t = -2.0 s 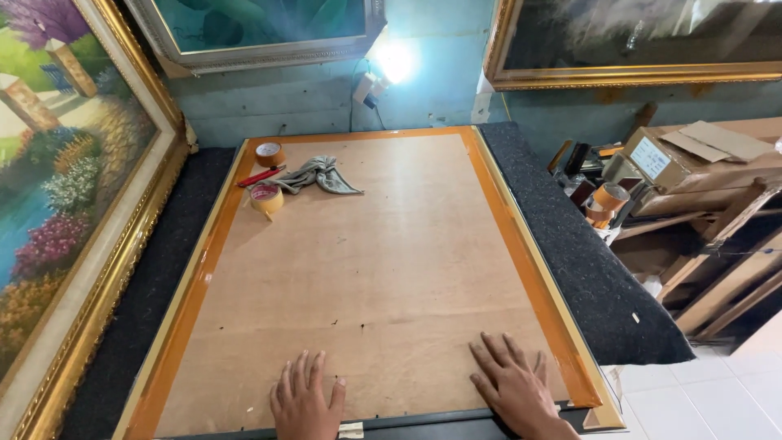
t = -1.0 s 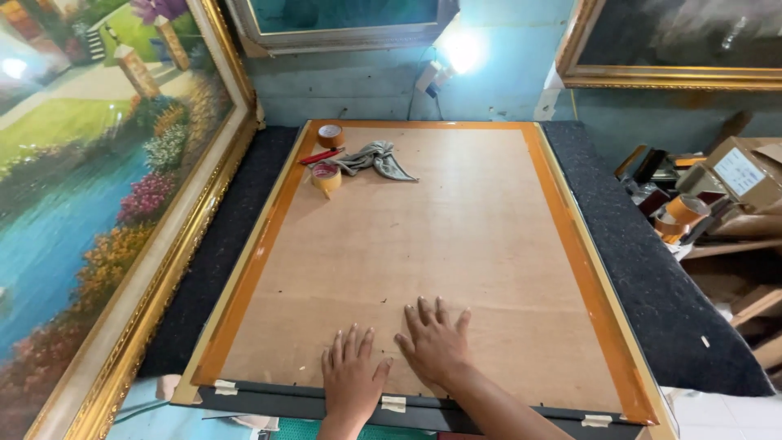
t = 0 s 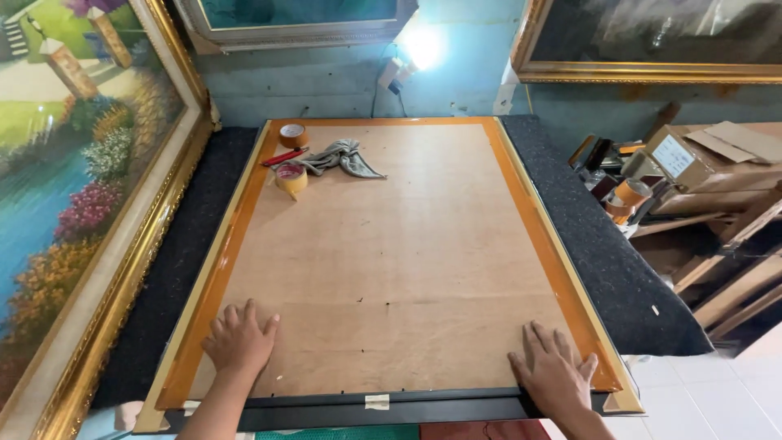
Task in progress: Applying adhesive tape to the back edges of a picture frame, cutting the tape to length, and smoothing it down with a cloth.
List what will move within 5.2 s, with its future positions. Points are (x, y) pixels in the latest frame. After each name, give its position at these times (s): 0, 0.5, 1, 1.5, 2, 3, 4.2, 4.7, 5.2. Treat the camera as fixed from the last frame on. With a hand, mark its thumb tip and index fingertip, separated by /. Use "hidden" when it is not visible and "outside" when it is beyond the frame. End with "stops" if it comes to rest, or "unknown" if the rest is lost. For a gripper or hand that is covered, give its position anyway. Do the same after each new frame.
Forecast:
yellow tape roll with red core: (291, 177) (291, 177) (291, 177) (291, 177) (291, 177) (291, 177) (334, 172) (377, 177) (377, 177)
red utility knife: (283, 156) (283, 156) (283, 156) (283, 156) (283, 156) (283, 156) (283, 156) (293, 152) (343, 157)
grey cloth: (340, 159) (340, 159) (340, 159) (340, 159) (340, 159) (340, 159) (354, 142) (447, 152) (454, 160)
left hand: (277, 316)/(250, 302) (276, 318)/(250, 304) (248, 344)/(210, 332) (249, 338)/(214, 329) (277, 314)/(249, 297) (270, 316)/(247, 302) (333, 181)/(326, 170) (295, 165)/(284, 150) (322, 152)/(309, 133)
right hand: (510, 350)/(527, 323) (545, 314)/(555, 301) (567, 317)/(562, 300) (564, 313)/(556, 305) (558, 306)/(551, 312) (507, 314)/(510, 317) (351, 156)/(352, 156) (438, 160)/(447, 163) (436, 175)/(450, 173)

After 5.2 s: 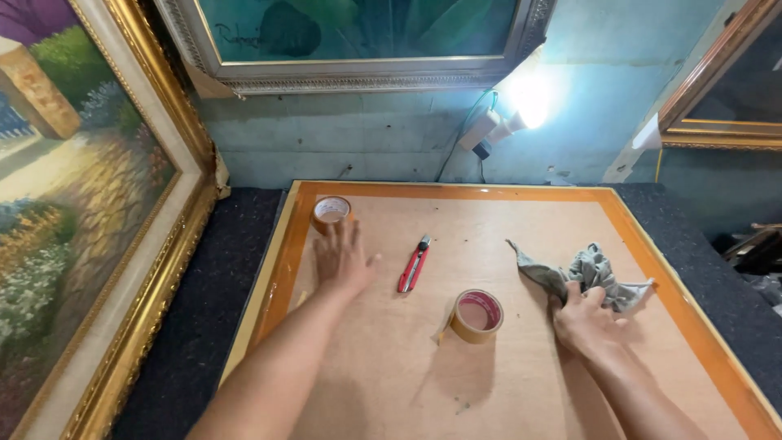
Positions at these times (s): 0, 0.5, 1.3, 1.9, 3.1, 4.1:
left hand: (379, 260)/(359, 226) (395, 312)/(389, 271) outside outside outside outside
right hand: (555, 298)/(573, 292) (537, 337)/(562, 304) outside outside outside outside

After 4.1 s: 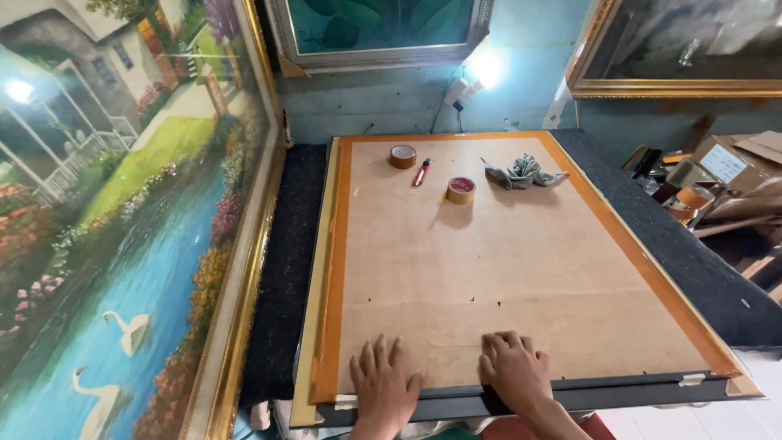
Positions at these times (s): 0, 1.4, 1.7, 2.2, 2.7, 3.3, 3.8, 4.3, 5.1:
left hand: (424, 371)/(398, 340) (523, 396)/(504, 357) (524, 400)/(506, 357) (488, 420)/(501, 368) (505, 421)/(519, 368) (555, 389)/(527, 367) (490, 382)/(475, 361) (473, 332)/(465, 324) (409, 229)/(418, 226)
right hand: (485, 356)/(487, 334) (548, 357)/(543, 343) (547, 360)/(544, 346) (556, 413)/(533, 358) (582, 402)/(552, 353) (572, 395)/(564, 348) (550, 359)/(560, 341) (542, 336)/(541, 335) (437, 189)/(434, 191)

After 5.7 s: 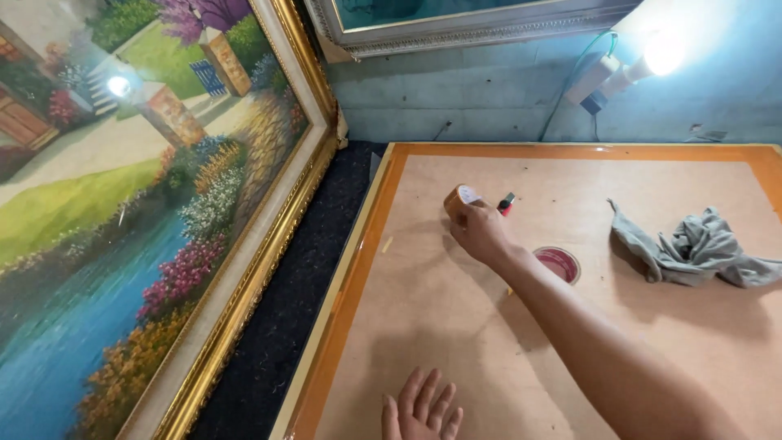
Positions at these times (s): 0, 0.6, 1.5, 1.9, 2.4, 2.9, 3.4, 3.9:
brown packing tape roll: (462, 203) outside outside (476, 426) (464, 436) outside outside outside
yellow tape roll with red core: (556, 268) (556, 268) (556, 268) (556, 268) (556, 268) (600, 356) outside outside
red utility knife: (505, 208) (505, 208) (505, 208) (505, 208) (505, 208) (524, 314) outside outside
grey cloth: (696, 249) (696, 249) (696, 249) (687, 253) (453, 221) (498, 268) (502, 372) outside
left hand: (385, 393)/(421, 368) outside outside outside/(466, 409) outside/(442, 422) outside/(456, 425) outside outside
right hand: (461, 226)/(468, 231) outside outside (676, 280)/(714, 241) (481, 223)/(478, 210) (541, 287)/(541, 284) outside outside

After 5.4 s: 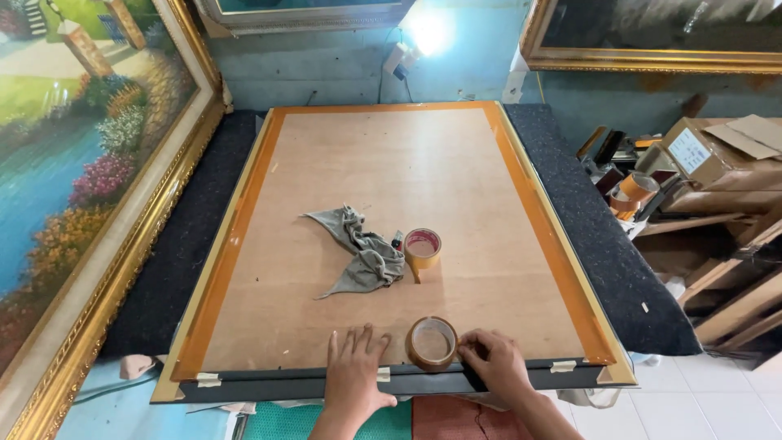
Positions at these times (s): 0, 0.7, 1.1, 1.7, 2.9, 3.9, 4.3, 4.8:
brown packing tape roll: (431, 342) (432, 347) (438, 346) (440, 345) (469, 375) (499, 394) stops
left hand: (396, 408)/(389, 337) (392, 407)/(388, 344) (405, 404)/(389, 344) (408, 405)/(390, 339) (483, 392)/(471, 365) (521, 409)/(505, 376) (518, 408)/(492, 366) (517, 406)/(490, 368)
right hand: (460, 351)/(462, 347) (462, 351)/(463, 350) (468, 350)/(468, 350) (469, 347)/(470, 347) (625, 357)/(622, 360) (628, 370)/(630, 363) (627, 372)/(631, 351) (625, 369)/(632, 352)

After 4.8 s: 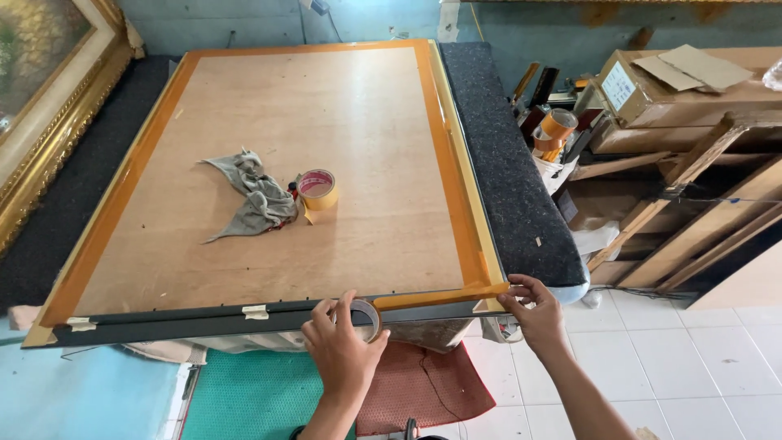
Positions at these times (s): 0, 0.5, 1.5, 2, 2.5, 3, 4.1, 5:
brown packing tape roll: (358, 320) (357, 320) (350, 325) (349, 327) (361, 321) (363, 322) (358, 326) (166, 343)
left hand: (385, 332)/(353, 296) (383, 334)/(353, 297) (383, 338)/(364, 340) (365, 349)/(357, 351) (389, 333)/(378, 334) (390, 331)/(378, 338) (388, 354)/(358, 345) (150, 366)/(155, 355)
right hand: (500, 296)/(510, 279) (495, 288)/(502, 272) (500, 309)/(500, 267) (463, 314)/(445, 286) (451, 304)/(439, 280) (433, 299)/(435, 284) (417, 301)/(401, 285) (269, 342)/(263, 293)

